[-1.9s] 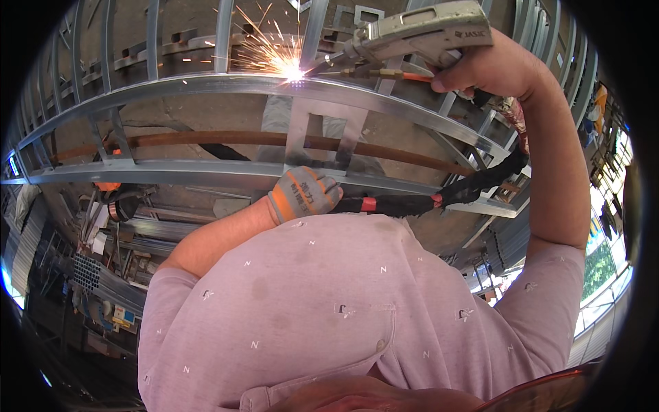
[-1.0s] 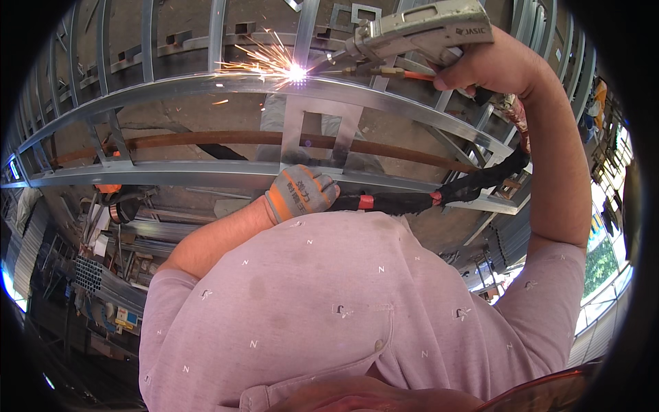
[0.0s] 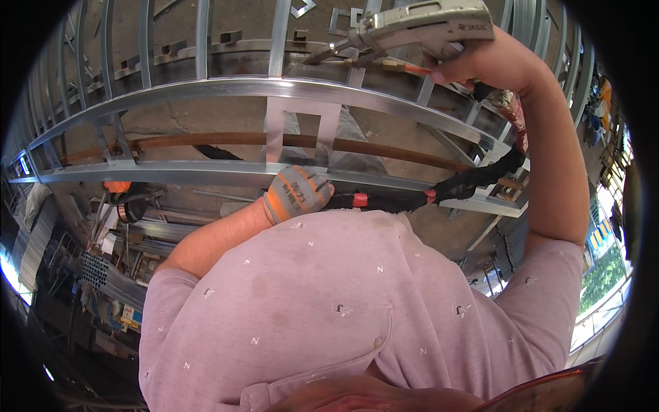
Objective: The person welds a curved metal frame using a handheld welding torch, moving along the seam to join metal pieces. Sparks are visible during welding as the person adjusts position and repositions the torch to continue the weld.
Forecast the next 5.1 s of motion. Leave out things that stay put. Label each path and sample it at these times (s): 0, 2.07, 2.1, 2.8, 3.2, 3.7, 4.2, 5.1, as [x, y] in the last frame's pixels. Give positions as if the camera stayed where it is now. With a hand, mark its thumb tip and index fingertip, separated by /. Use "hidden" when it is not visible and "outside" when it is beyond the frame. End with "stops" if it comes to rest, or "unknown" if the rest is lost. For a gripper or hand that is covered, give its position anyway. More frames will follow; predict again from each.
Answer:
silver handheld welding torch: [430, 29] [449, 51] [449, 51] [448, 53] [488, 51] [564, 202] [529, 289] [560, 279]
black sleeved torch cable with red tape: [396, 201] [412, 200] [412, 200] [407, 200] [405, 198] [389, 202] [372, 203] [442, 208]
left hand: [321, 194]/[327, 190] [342, 197]/[348, 191] [342, 197]/[347, 192] [335, 197]/[340, 192] [338, 195]/[340, 186] [328, 188]/[332, 171] [294, 198]/[301, 180] [409, 206]/[403, 193]
right hand: [438, 79]/[431, 60] [463, 99]/[453, 79] [464, 100]/[454, 80] [463, 101]/[455, 84] [490, 99]/[481, 79] [541, 225]/[548, 208] [504, 287]/[511, 278] [548, 284]/[550, 277]

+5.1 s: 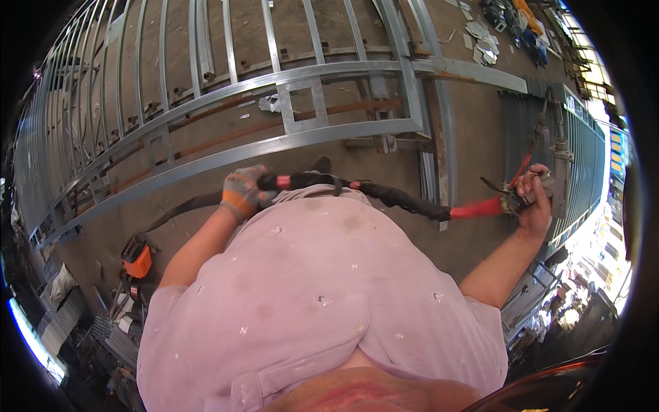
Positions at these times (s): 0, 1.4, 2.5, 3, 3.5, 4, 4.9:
silver handheld welding torch: [546, 154] [241, 40] [250, 47] [253, 46] [257, 45] [259, 44] [283, 31]
black sleeved torch cable with red tape: [321, 180] [316, 171] [317, 171] [316, 172] [319, 174] [318, 173] [350, 150]
left hand: [274, 189]/[262, 180] [267, 195]/[276, 175] [265, 194]/[273, 188] [266, 193]/[270, 189] [268, 195]/[273, 191] [265, 191]/[272, 190] [299, 177]/[305, 166]
right hand: [535, 177]/[532, 167] [238, 58]/[246, 54] [250, 65]/[251, 59] [262, 63]/[254, 57] [265, 61]/[260, 54] [269, 60]/[263, 55] [299, 46]/[294, 43]

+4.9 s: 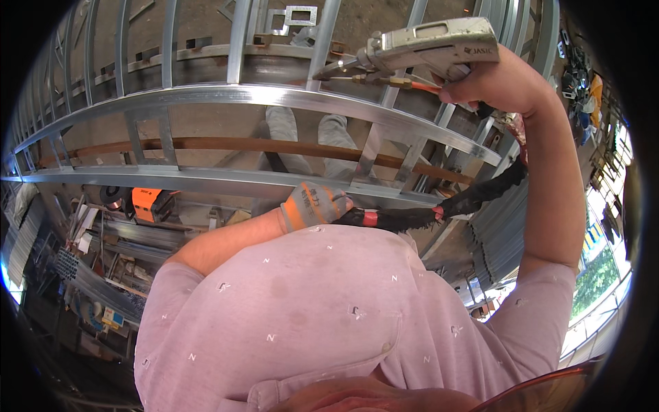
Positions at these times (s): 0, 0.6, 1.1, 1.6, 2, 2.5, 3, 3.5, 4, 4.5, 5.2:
silver handheld welding torch: [438, 48] [429, 52] [429, 53] [433, 54] [435, 54] [437, 56] [477, 72] [470, 76] [471, 77] [478, 82] [477, 80]
black sleeved torch cable with red tape: [405, 218] [405, 218] [404, 219] [403, 219] [403, 219] [407, 216] [432, 219] stops
left hand: [339, 215]/[349, 205] [335, 219]/[347, 206] [337, 220]/[346, 206] [335, 221]/[345, 205] [336, 220]/[345, 205] [340, 223]/[348, 201] [372, 225]/[380, 205] [380, 221]/[384, 204] [373, 217]/[379, 204] [373, 214]/[380, 205] [376, 219]/[383, 204]
right hand: [447, 99]/[437, 78] [443, 104]/[431, 79] [444, 104]/[427, 73] [449, 107]/[430, 74] [452, 107]/[433, 75] [453, 106]/[438, 81] [485, 119]/[475, 95] [482, 124]/[471, 99] [482, 125]/[470, 94] [482, 117]/[478, 107] [490, 128]/[477, 101]

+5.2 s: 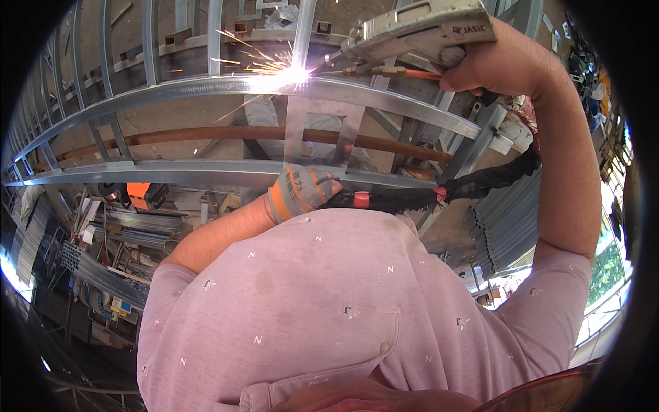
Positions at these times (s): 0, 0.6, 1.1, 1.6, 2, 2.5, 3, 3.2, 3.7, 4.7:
silver handheld welding torch: [429, 31] [437, 36] [485, 59] [485, 66] [487, 68] [487, 69] [494, 73] [492, 71] [505, 80] [524, 104]
black sleeved torch cable with red tape: [402, 199] [408, 200] [435, 209] [434, 207] [434, 207] [436, 207] [435, 207] [433, 206] [437, 219] [463, 220]
left hand: [330, 202]/[337, 185] [341, 208]/[348, 188] [368, 200]/[383, 192] [366, 206]/[373, 193] [364, 201]/[378, 193] [371, 206]/[377, 191] [367, 204]/[377, 191] [361, 207]/[376, 191] [360, 213]/[384, 196] [401, 218]/[419, 203]
right hand: [452, 89]/[436, 58] [447, 85]/[411, 48] [498, 114]/[486, 85] [501, 122]/[479, 88] [503, 124]/[482, 91] [495, 114]/[497, 109] [507, 128]/[495, 110] [493, 123]/[486, 102] [517, 136]/[507, 96] [528, 150]/[511, 114]

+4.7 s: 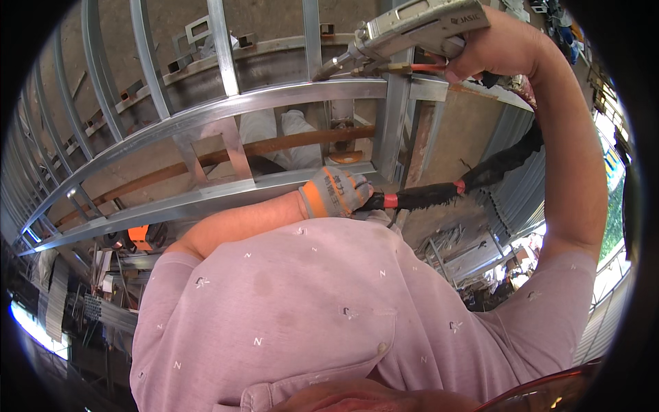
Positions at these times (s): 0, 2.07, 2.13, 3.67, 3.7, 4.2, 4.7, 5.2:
silver handheld welding torch: [426, 26] [425, 31] [425, 30] [421, 278] [410, 272] [340, 176] stops
black sleeved torch cable with red tape: [426, 196] [423, 197] [423, 196] [324, 265] [325, 271] hidden hidden hidden
left hand: [351, 210]/[368, 188] [345, 211]/[361, 192] [345, 212]/[361, 192] [324, 265]/[352, 245] [326, 276]/[357, 256] unknown
right hand: [456, 82]/[419, 47] [458, 80]/[436, 54] [458, 79]/[436, 53] [385, 282]/[399, 273] [370, 274]/[386, 266] [332, 193]/[357, 189] [330, 196]/[363, 181] [325, 204]/[361, 181]

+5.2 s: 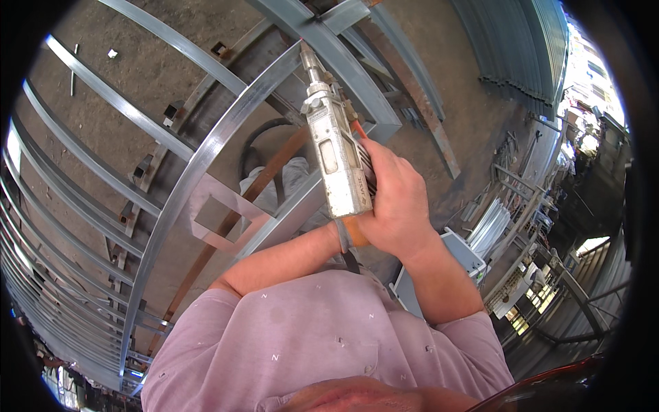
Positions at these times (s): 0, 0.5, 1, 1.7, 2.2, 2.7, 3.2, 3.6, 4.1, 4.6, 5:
silver handheld welding torch: [336, 149] [333, 156] [333, 161] [334, 163] [336, 165] [337, 167] [338, 170] [339, 172] [341, 174] [349, 180] [393, 165]
right hand: [348, 192]/[362, 143] [349, 191]/[363, 150] [351, 194]/[363, 151] [351, 198]/[365, 152] [353, 200]/[364, 153] [343, 199]/[363, 156] [345, 202]/[366, 160] [347, 202]/[367, 161] [348, 205]/[368, 163] [356, 208]/[372, 169] [389, 192]/[404, 154]

